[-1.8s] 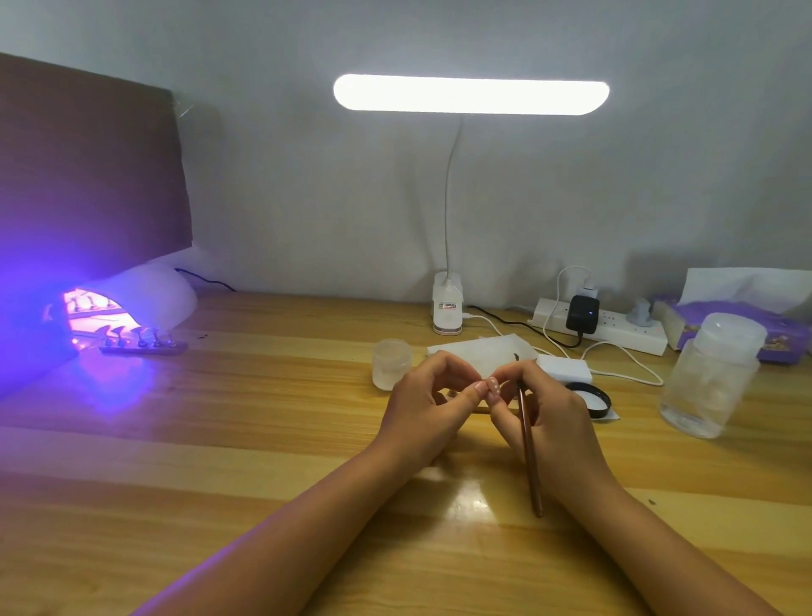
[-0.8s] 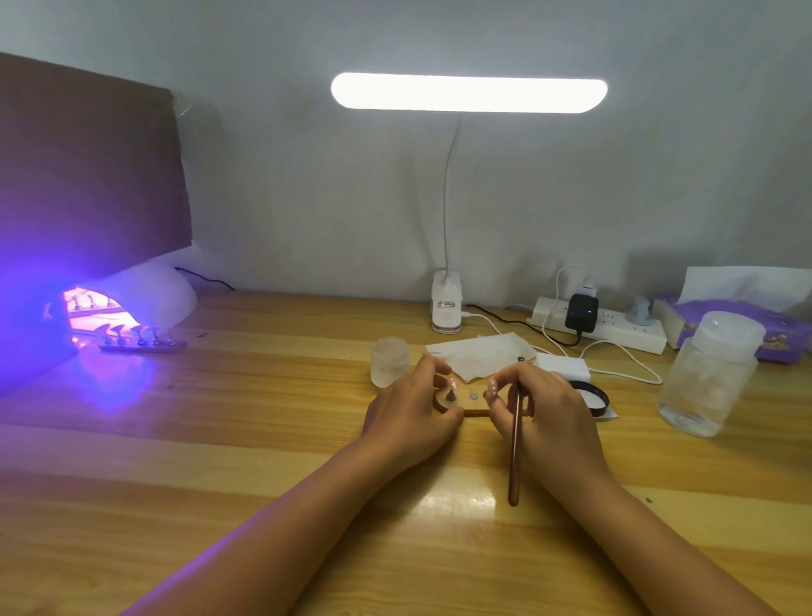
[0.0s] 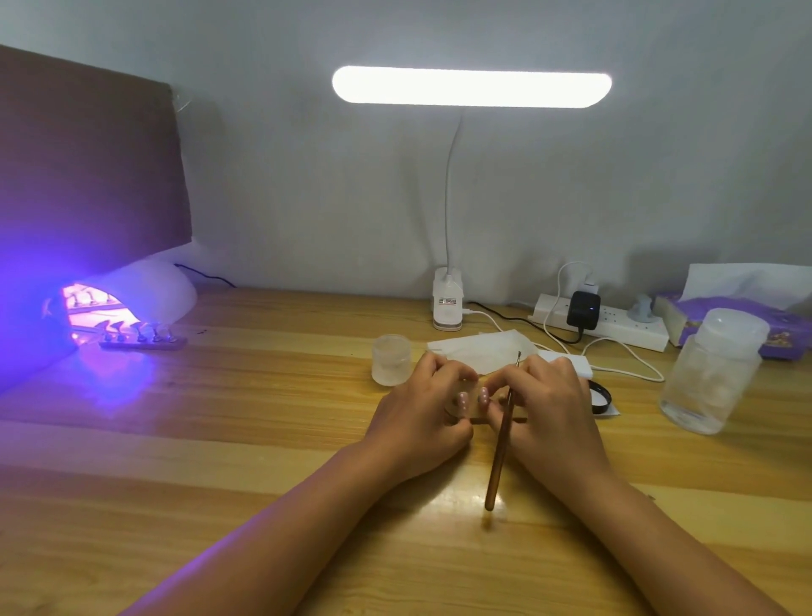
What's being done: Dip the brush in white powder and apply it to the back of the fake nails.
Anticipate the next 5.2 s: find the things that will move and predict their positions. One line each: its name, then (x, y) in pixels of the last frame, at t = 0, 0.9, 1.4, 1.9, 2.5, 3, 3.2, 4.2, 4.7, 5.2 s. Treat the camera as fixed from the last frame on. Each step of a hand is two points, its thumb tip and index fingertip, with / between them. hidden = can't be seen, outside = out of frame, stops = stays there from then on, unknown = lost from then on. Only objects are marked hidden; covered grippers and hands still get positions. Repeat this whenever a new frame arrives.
copper-handled nail brush: (502, 436) (514, 422) (515, 424) (510, 426) (507, 434) (518, 432) (536, 421) (576, 405) (565, 408) (569, 401)
oval wooden nail holder base: (480, 411) (494, 402) (493, 401) (487, 393) stops
pink fake nail on metal peg: (483, 398) (480, 390) (477, 388) (468, 377) stops
pink fake nail on metal peg: hidden (503, 389) (500, 388) (493, 394) (489, 403) (481, 405) stops
left hand: (473, 414)/(479, 369) (473, 408)/(465, 364) (469, 404)/(458, 365) (457, 385)/(446, 354) (461, 387)/(451, 361) (484, 410)/(480, 403) stops
right hand: (483, 405)/(483, 394) (500, 401)/(498, 373) (497, 399)/(501, 376) (482, 407)/(494, 379) (479, 417)/(490, 385) (478, 401)/(492, 380) (497, 383)/(499, 377) (499, 380)/(508, 387) (489, 387)/(498, 400) (493, 396)/(503, 402)

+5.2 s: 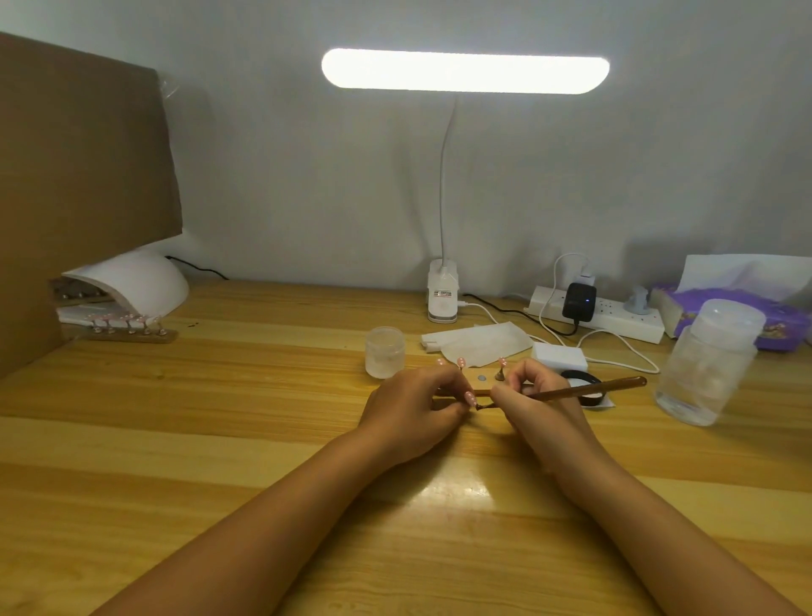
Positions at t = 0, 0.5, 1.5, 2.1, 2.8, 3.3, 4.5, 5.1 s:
copper-handled nail brush: (563, 392) (562, 400) (568, 396) (571, 398) (509, 420) (527, 401) (557, 368) (552, 393)
small frosted jar: (384, 352) (384, 352) (384, 352) (384, 352) (384, 348) (396, 352) (492, 378) (399, 339)
pink fake nail on metal peg: (469, 399) (469, 398) (470, 398) (466, 393) (418, 357) (430, 368) (513, 437) (434, 363)
left hand: (472, 402)/(477, 400) (472, 401)/(476, 402) (470, 402)/(477, 401) (467, 400)/(475, 397) (424, 361)/(423, 358) (433, 370)/(433, 366) (514, 438)/(519, 424) (434, 367)/(435, 360)
right hand: (487, 388)/(497, 394) (484, 385)/(490, 388) (487, 380)/(493, 386) (490, 387)/(497, 392) (457, 398)/(469, 374) (495, 370)/(500, 357) (511, 356)/(526, 359) (514, 355)/(517, 347)

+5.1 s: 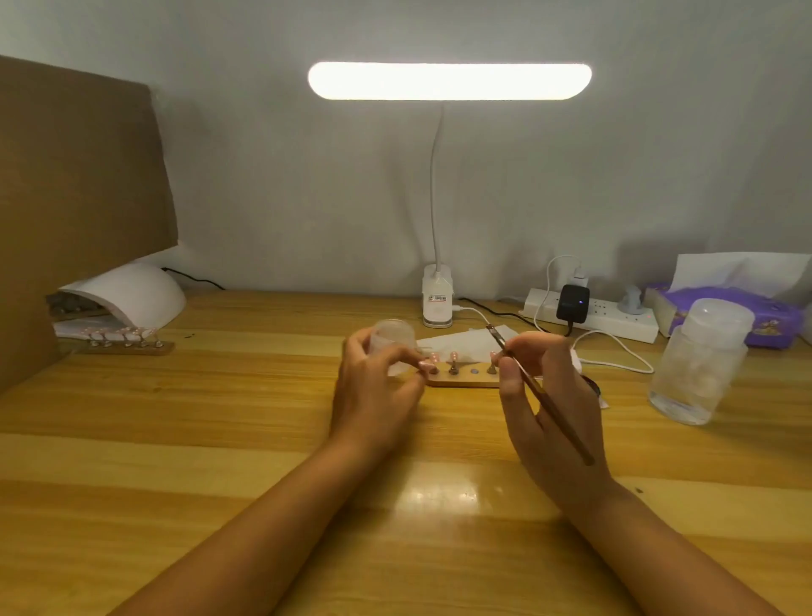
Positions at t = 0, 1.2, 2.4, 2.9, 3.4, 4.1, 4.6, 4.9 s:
small frosted jar: (392, 345) (366, 354) stops
pink fake nail on metal peg: (428, 368) (456, 399) stops
left hand: (428, 373)/(428, 365) (457, 404)/(465, 401) stops
right hand: (504, 359)/(506, 351) (476, 380)/(486, 389) (471, 405)/(482, 402) (478, 378)/(486, 392) (477, 389)/(489, 394) (475, 390)/(485, 395) (478, 382)/(489, 391) (473, 389)/(483, 395)

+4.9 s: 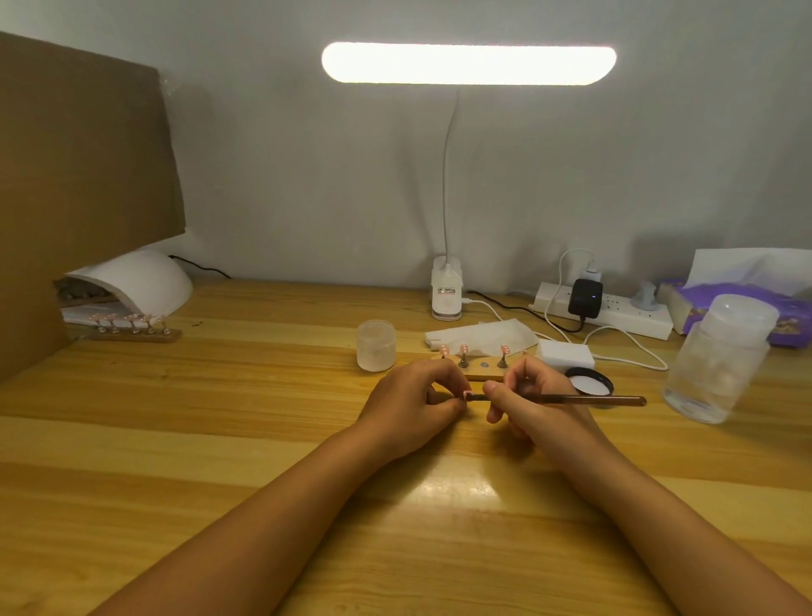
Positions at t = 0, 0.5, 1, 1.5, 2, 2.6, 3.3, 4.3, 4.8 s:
copper-handled nail brush: (557, 399) (566, 394) (570, 395) (586, 398) (531, 416) (542, 408) (536, 407) (511, 414) (513, 405)
oval wooden nail holder base: (485, 370) (485, 370) (485, 370) (485, 370) (485, 370) (484, 370) (495, 381) (491, 391) (497, 386)
pink fake nail on metal peg: (464, 353) (464, 353) (464, 353) (464, 353) (464, 353) (464, 354) (479, 378) (478, 381) (475, 374)
pink fake nail on metal peg: (466, 396) (468, 395) (469, 395) (466, 386) (487, 382) (509, 369) (510, 370) (503, 374) (498, 372)
left hand: (466, 402)/(473, 395) (470, 399)/(473, 393) (473, 398)/(474, 392) (468, 391)/(474, 386) (483, 391)/(477, 367) (452, 381)/(431, 346) (466, 400)/(460, 367) (457, 395)/(461, 364) (447, 386)/(458, 355)
right hand: (484, 383)/(494, 390) (492, 373)/(501, 384) (498, 371)/(508, 382) (516, 347)/(514, 358) (472, 392)/(496, 353) (494, 378)/(520, 348) (497, 379)/(515, 354) (494, 391)/(505, 359) (517, 394)/(519, 352)

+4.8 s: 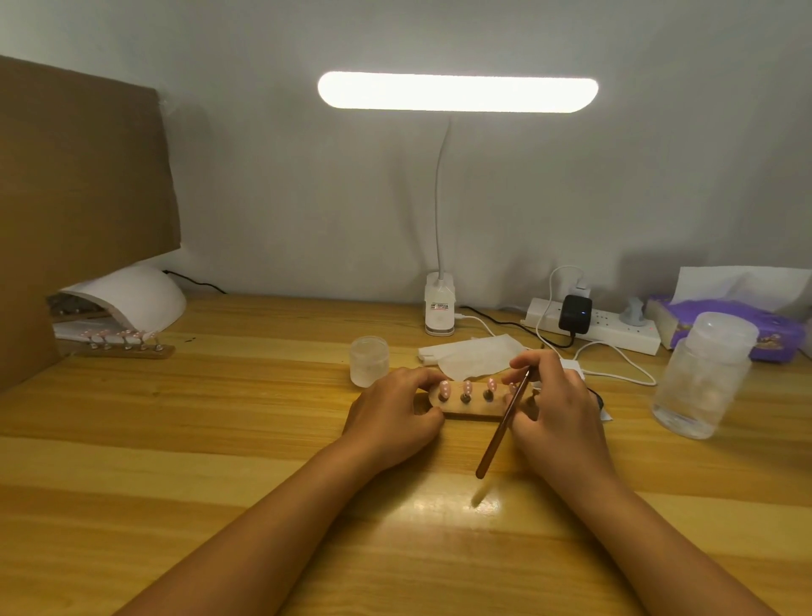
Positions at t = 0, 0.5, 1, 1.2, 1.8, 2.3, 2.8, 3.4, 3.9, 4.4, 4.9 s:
copper-handled nail brush: (505, 422) (507, 422) (501, 425) (500, 426) (494, 426) (483, 425) (580, 411) (556, 419) (563, 416) (555, 420) (538, 426)
pink fake nail on metal peg: (511, 390) (512, 392) (509, 394) (506, 396) (504, 394) (475, 421) (471, 415) (469, 417) (469, 415) (468, 414) (468, 408)
left hand: (440, 403)/(451, 371) (443, 400)/(451, 371) (444, 394)/(445, 370) (448, 394)/(446, 374) (448, 389)/(439, 369) (489, 427)/(481, 408) (472, 421)/(475, 416) (469, 421)/(470, 417) (470, 422)/(471, 418) (470, 420)/(470, 416) (471, 417)/(471, 400)
right hand: (508, 411)/(510, 368) (513, 406)/(513, 370) (506, 403)/(509, 372) (503, 404)/(507, 372) (497, 412)/(500, 373) (481, 426)/(486, 383) (527, 357)/(490, 383) (481, 400)/(490, 411) (486, 403)/(494, 412) (477, 396)/(487, 408) (482, 389)/(494, 375)

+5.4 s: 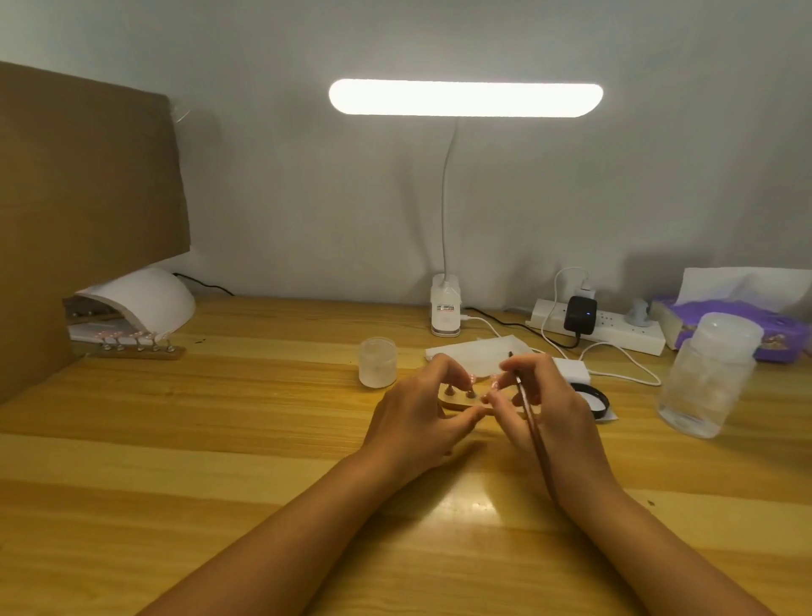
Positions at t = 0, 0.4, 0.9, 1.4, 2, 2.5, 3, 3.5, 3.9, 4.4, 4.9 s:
copper-handled nail brush: (532, 425) (554, 418) (554, 412) (555, 420) (550, 419) (586, 424) (581, 404) (560, 414) (540, 411) (630, 395) (601, 364)
oval wooden nail holder base: (480, 401) (494, 403) (494, 405) (485, 397) (495, 410) (503, 409) stops
small frosted jar: (377, 362) (377, 362) (377, 362) (377, 362) (377, 362) (384, 363) (440, 353) (482, 404) (504, 412) (431, 360) (404, 368)
black jar lid with white liner: (589, 401) hidden hidden hidden hidden (580, 398) (564, 362) (504, 381) (535, 383) (441, 340) (407, 351)
pink fake nail on metal peg: (488, 398) (517, 389) (514, 390) (502, 381) (516, 395) stops
left hand: (487, 407)/(471, 381) (463, 401)/(449, 363) (465, 401)/(454, 356) (457, 393)/(447, 355) (467, 406)/(456, 363) (411, 374)/(365, 342) (466, 372)/(424, 328) (509, 422)/(494, 366) (525, 428)/(507, 358) (463, 369)/(425, 322) (428, 372)/(389, 342)
right hand: (485, 396)/(501, 364) (514, 388)/(525, 363) (532, 388)/(540, 365) (530, 395)/(538, 366) (528, 394)/(537, 370) (571, 403)/(584, 374) (532, 379)/(579, 337) (501, 390)/(506, 348) (505, 371)/(511, 369) (611, 324)/(595, 319) (559, 307)/(546, 303)

